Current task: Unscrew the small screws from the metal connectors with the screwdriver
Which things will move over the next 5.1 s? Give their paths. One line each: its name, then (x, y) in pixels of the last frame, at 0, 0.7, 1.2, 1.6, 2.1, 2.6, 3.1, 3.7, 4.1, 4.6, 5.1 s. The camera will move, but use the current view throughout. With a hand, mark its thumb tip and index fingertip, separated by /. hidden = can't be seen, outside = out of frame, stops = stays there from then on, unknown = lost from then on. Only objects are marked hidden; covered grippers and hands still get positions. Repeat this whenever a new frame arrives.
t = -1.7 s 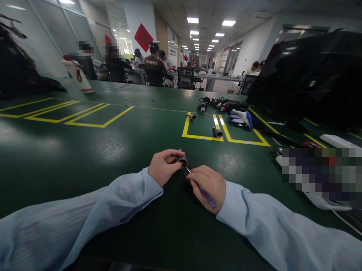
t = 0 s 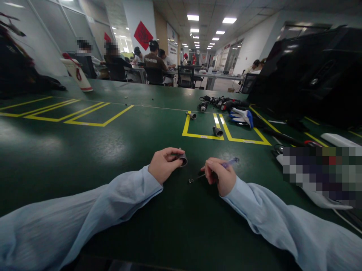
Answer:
purple-handled screwdriver: (219, 167) (219, 168) (209, 180) (204, 183) (203, 186) (217, 170) (215, 173) (211, 180) (208, 182) (206, 182) (204, 185)
right hand: (207, 162)/(209, 178) (203, 159)/(207, 178) (193, 172)/(191, 178) (190, 175)/(189, 180) (189, 177)/(187, 181) (198, 161)/(204, 180) (194, 166)/(201, 186) (192, 169)/(199, 190) (192, 172)/(191, 179) (190, 173)/(189, 179) (188, 175)/(188, 181)

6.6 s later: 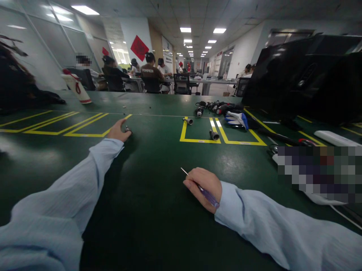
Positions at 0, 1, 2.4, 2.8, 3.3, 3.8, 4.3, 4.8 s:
purple-handled screwdriver: (203, 190) (207, 150) (202, 193) (230, 178) (221, 176) (226, 197) (213, 206) (210, 208)
round metal connector: (214, 135) (205, 145) (192, 182) (189, 176) (180, 162) (184, 166) (187, 172) (186, 173)
left hand: (130, 130)/(126, 121) (189, 186)/(193, 185) (185, 188)/(193, 180) (182, 184)/(190, 178) (180, 163)/(177, 154) (186, 168)/(184, 156) (189, 178)/(190, 162) (188, 177)/(190, 167)
right hand: (186, 183)/(187, 187) (198, 152)/(202, 147) (194, 195)/(193, 187) (214, 169)/(205, 176) (206, 168)/(205, 186) (209, 188)/(203, 198) (199, 197)/(194, 198) (198, 199)/(193, 201)

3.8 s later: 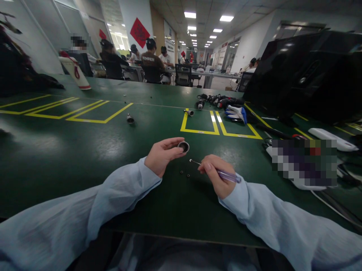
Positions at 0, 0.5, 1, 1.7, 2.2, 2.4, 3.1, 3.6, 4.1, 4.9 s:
purple-handled screwdriver: (219, 172) (208, 181) (205, 182) (205, 183) (202, 179) (203, 180) (200, 183) (200, 183) (214, 164) (218, 167)
left hand: (185, 149)/(184, 140) (188, 158)/(189, 145) (187, 158)/(188, 149) (187, 157)/(188, 149) (189, 156)/(189, 146) (188, 155)/(188, 145) (188, 155)/(187, 146) (188, 156)/(186, 148) (181, 152)/(181, 144) (182, 153)/(183, 145)
right hand: (206, 165)/(199, 174) (196, 173)/(192, 173) (194, 175)/(190, 176) (194, 175)/(190, 177) (193, 171)/(188, 171) (193, 172)/(188, 172) (192, 174)/(187, 174) (192, 175)/(188, 176) (199, 159)/(200, 173) (202, 158)/(198, 169)

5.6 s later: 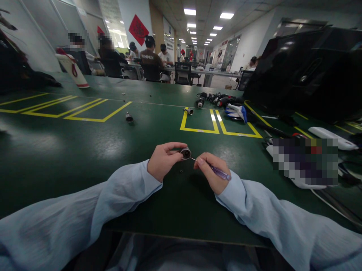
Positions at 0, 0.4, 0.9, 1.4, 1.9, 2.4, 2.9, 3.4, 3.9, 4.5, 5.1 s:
purple-handled screwdriver: (213, 169) (212, 170) (216, 169) (213, 169) (209, 170) (208, 172) (206, 174) (207, 174) (207, 174) (209, 172) (203, 180)
right hand: (198, 160)/(195, 169) (196, 162)/(194, 172) (199, 160)/(196, 171) (197, 160)/(194, 171) (194, 161)/(191, 170) (195, 164)/(191, 168) (194, 165)/(190, 169) (194, 166)/(191, 170) (194, 166)/(190, 172) (194, 164)/(192, 173) (191, 172)/(188, 175)

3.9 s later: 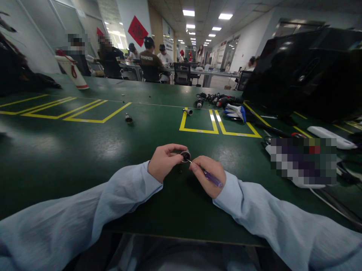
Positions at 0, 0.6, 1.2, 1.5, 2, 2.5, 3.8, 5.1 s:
purple-handled screwdriver: (206, 174) (208, 172) (203, 180) (205, 178) (203, 184) (205, 179) (211, 159) (213, 161)
right hand: (193, 166)/(190, 172) (194, 165)/(192, 173) (191, 172)/(188, 176) (192, 172)/(190, 177) (190, 174)/(187, 176) (192, 170)/(189, 174) (198, 153)/(196, 159) (201, 155)/(197, 162)

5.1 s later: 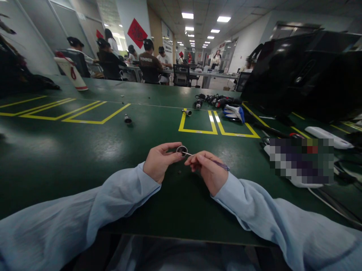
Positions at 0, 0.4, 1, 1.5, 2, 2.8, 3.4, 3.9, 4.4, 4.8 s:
purple-handled screwdriver: (210, 161) (212, 165) (209, 162) (209, 162) (208, 161) (203, 170) (203, 172) (202, 176) stops
round metal connector: (182, 151) (183, 152) (183, 157) (182, 156) (183, 157) stops
left hand: (186, 155)/(182, 145) (186, 158)/(184, 146) (186, 160)/(185, 149) (185, 160)/(185, 149) (185, 160)/(186, 149) (185, 157)/(187, 149) stops
right hand: (198, 156)/(194, 162) (198, 156)/(190, 158) (197, 156)/(193, 160) (197, 158)/(192, 164) (195, 157)/(194, 162) (191, 163)/(186, 166) (192, 166)/(186, 168) (191, 169)/(185, 171) stops

